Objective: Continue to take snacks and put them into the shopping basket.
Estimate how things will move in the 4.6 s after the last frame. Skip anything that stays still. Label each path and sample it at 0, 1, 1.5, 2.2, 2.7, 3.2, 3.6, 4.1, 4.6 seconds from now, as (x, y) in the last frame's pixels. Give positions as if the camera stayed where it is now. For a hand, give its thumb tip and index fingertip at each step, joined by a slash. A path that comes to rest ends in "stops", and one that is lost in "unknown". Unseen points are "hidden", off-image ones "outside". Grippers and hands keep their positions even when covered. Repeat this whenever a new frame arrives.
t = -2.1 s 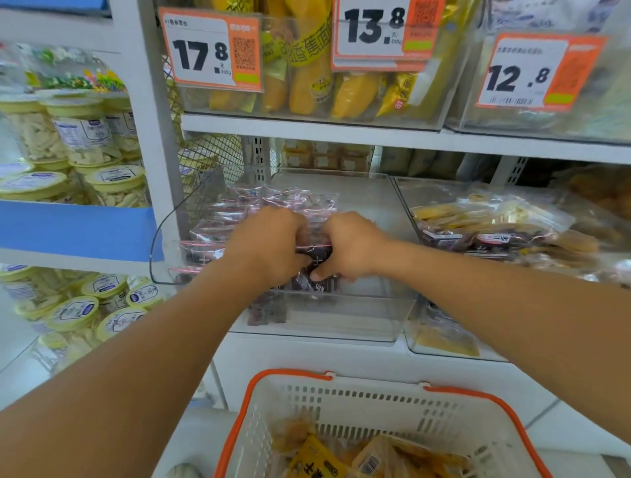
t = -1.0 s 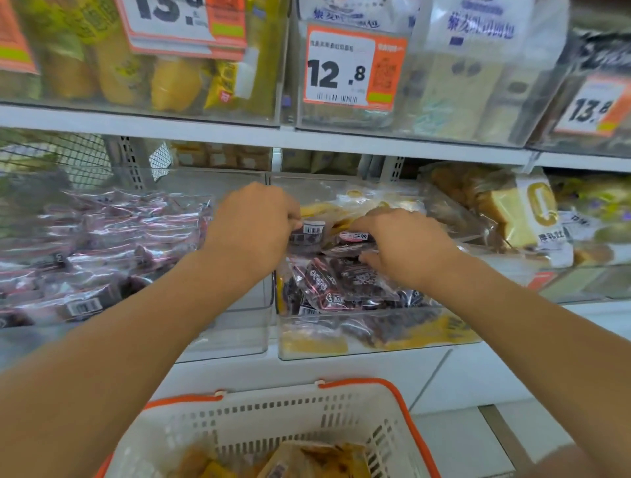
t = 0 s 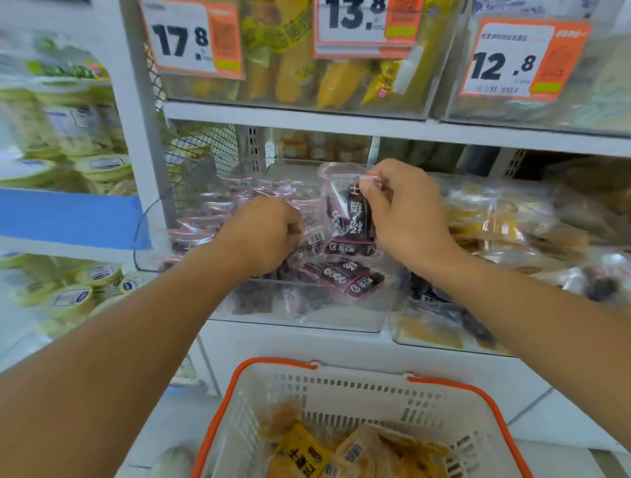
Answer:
dark dried bayberry packet with pink trim: (338, 274) (309, 255) (306, 269) (298, 265) (281, 265) (286, 286) (289, 289) (304, 292) (297, 287)
dried bayberry packet with black label: (349, 212) (363, 194) (349, 244) (333, 259) (313, 258) (325, 271) (332, 258) (357, 197) (353, 238)
left hand: (300, 233)/(291, 244) (330, 263)/(292, 220) (320, 274)/(309, 247) (277, 260)/(298, 233) (293, 275)/(286, 247) (291, 276)/(288, 259) (303, 282)/(294, 271) (318, 278)/(306, 267) (316, 283)/(303, 229)
right hand: (366, 179)/(371, 196) (390, 167)/(386, 176) (356, 207)/(356, 216) (307, 259)/(332, 236) (312, 252)/(316, 242) (334, 256)/(330, 248) (338, 236)/(336, 222) (378, 158)/(373, 165) (369, 213)/(353, 202)

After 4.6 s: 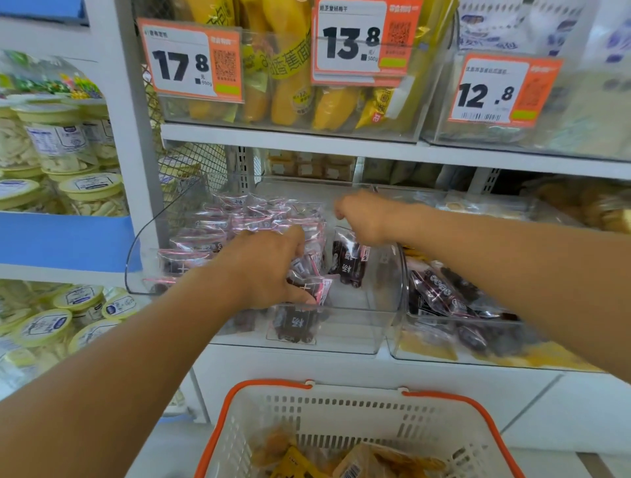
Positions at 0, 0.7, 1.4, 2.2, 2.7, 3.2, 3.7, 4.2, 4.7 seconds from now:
dried bayberry packet with black label: (348, 254) (349, 232) (339, 234) (341, 231) (341, 227) (333, 222) stops
left hand: (316, 301)/(300, 247) (306, 295)/(310, 240) (307, 298)/(309, 240) (306, 298)/(317, 242) (306, 297)/(309, 242) (301, 301)/(293, 279) (290, 295)/(281, 276) (319, 282)/(296, 229) (319, 262)/(296, 228)
right hand: (363, 229)/(347, 219) (344, 221)/(346, 212) (331, 236)/(333, 227) (344, 237)/(345, 209) (346, 215)/(348, 199) (305, 265)/(320, 266) (320, 231)/(322, 239) (334, 186)/(324, 223) (314, 183)/(317, 217)

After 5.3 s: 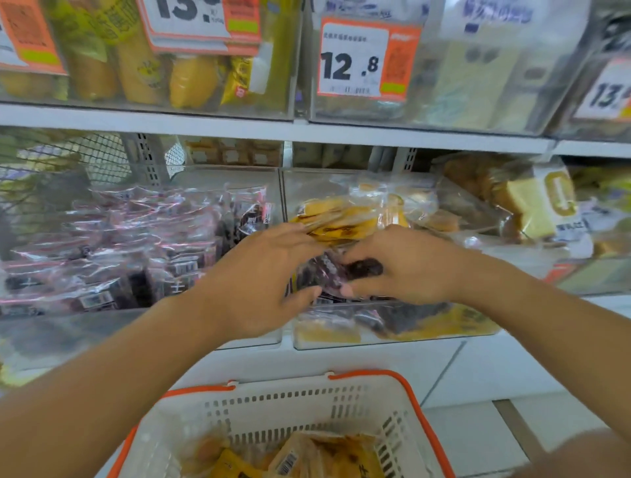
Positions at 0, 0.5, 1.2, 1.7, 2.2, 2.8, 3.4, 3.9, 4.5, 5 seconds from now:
clear dried bayberry packet with barcode: (317, 271) (327, 217) (258, 211) (251, 242) (230, 233) (214, 182) (228, 210) (238, 223) (240, 233) hidden
black and pink dried bayberry packet: hidden (359, 266) (359, 266) (290, 229) (254, 247) (218, 210) (222, 229) (236, 234) (233, 240) (238, 232)
left hand: (326, 287)/(332, 238) (327, 213)/(342, 216) (226, 182)/(234, 192) (241, 192)/(255, 204) (260, 288)/(255, 221) (245, 287)/(224, 203) (251, 287)/(236, 226) (213, 275)/(202, 236) (207, 291)/(197, 243) (223, 280)/(209, 224)
right hand: (340, 284)/(348, 280) (384, 285)/(363, 256) (337, 253)/(341, 238) (310, 172)/(306, 191) (253, 204)/(258, 212) (230, 245)/(238, 179) (235, 266)/(228, 196) (240, 250)/(245, 201) (259, 253)/(220, 214) (250, 226)/(241, 178)

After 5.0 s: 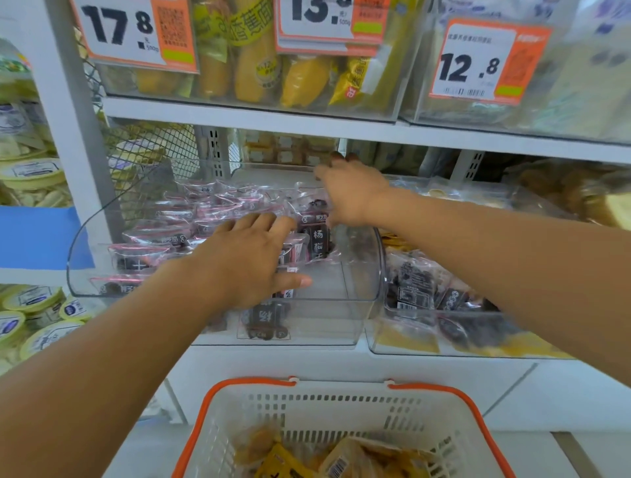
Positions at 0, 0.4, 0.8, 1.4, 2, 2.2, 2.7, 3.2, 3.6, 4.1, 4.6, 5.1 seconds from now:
clear packet of dark dried bayberries: (412, 286) (412, 286) (431, 277) (421, 220) (454, 217) (421, 169) (354, 197) (327, 196) (323, 254) (320, 249) hidden hidden
clear packet of dark dried bayberries: hidden hidden (523, 298) (517, 300) (507, 237) (484, 175) (392, 188) (338, 192) (324, 266) (318, 256) (314, 251) (314, 251)
left hand: (314, 276)/(296, 220) (381, 255)/(366, 245) (428, 295)/(403, 228) (418, 234)/(408, 225) (513, 245)/(459, 218) (453, 205)/(431, 160) (378, 229)/(379, 167) (304, 272)/(288, 196) (277, 292)/(274, 233) (278, 291)/(278, 238) (263, 280)/(237, 188) (252, 278)/(223, 209)
right hand: (326, 225)/(318, 178) (408, 264)/(416, 266) (431, 290)/(458, 271) (512, 302)/(523, 282) (473, 218)/(477, 212) (465, 201)/(480, 119) (379, 192)/(401, 151) (338, 229)/(363, 185) (328, 273)/(327, 230) (308, 265)/(327, 227) (298, 206)/(283, 186) (257, 223)/(282, 219)

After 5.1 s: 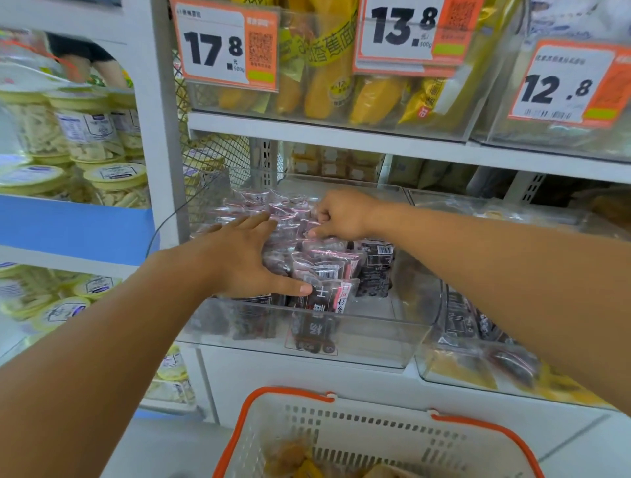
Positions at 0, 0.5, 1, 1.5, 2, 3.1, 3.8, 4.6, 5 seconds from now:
dark dried bayberry packet with pink trim: (318, 313) (318, 313) (318, 313) (324, 309) (340, 297) hidden hidden hidden hidden
left hand: (310, 290)/(279, 218) (318, 286)/(307, 229) (321, 295)/(301, 230) (315, 315)/(323, 269) (342, 307)/(342, 257) (323, 255)/(329, 267) (347, 294)/(334, 229) (487, 318)/(445, 285) (483, 332)/(432, 294)
right hand: (308, 234)/(334, 232) (316, 206)/(334, 219) (318, 267)/(350, 246) (379, 279)/(369, 235) (372, 268)/(385, 244) (332, 229)/(336, 236) (353, 199)/(339, 260) (533, 338)/(508, 292) (521, 362)/(488, 281)

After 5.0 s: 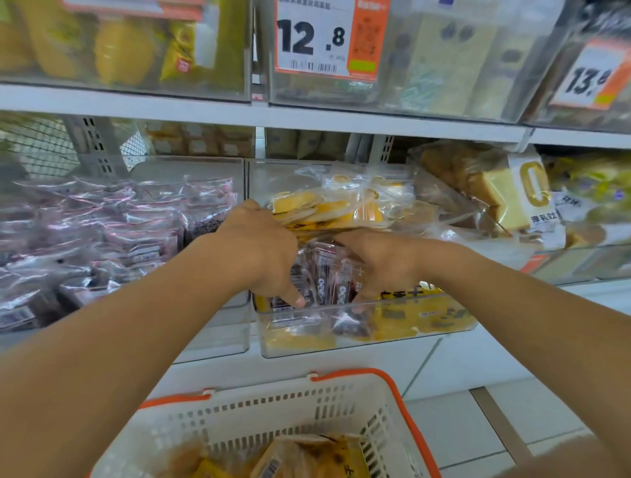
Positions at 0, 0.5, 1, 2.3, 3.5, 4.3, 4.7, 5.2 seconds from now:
clear packet of dark dried bayberries: (294, 286) (299, 263) (148, 154) (92, 182) (184, 261) (208, 270) (194, 289) hidden
bunch of black-labelled bayberry packets: (335, 276) (346, 278) (303, 159) (206, 272) hidden hidden hidden hidden
clear packet of dark dried bayberries: hidden hidden (298, 260) (298, 260) (298, 260) (279, 200) (181, 239) (206, 275)
left hand: (311, 298)/(268, 270) (313, 269)/(298, 253) (151, 127)/(118, 122) (107, 161)/(75, 153) (202, 247)/(182, 232) (201, 268)/(196, 244) (158, 238)/(163, 234) (188, 271)/(190, 253)
right hand: (353, 316)/(333, 244) (342, 272)/(347, 258) (334, 130)/(361, 130) (218, 288)/(202, 246) (264, 226)/(256, 203) (284, 165)/(286, 168) (179, 200)/(182, 202) (206, 240)/(206, 228)

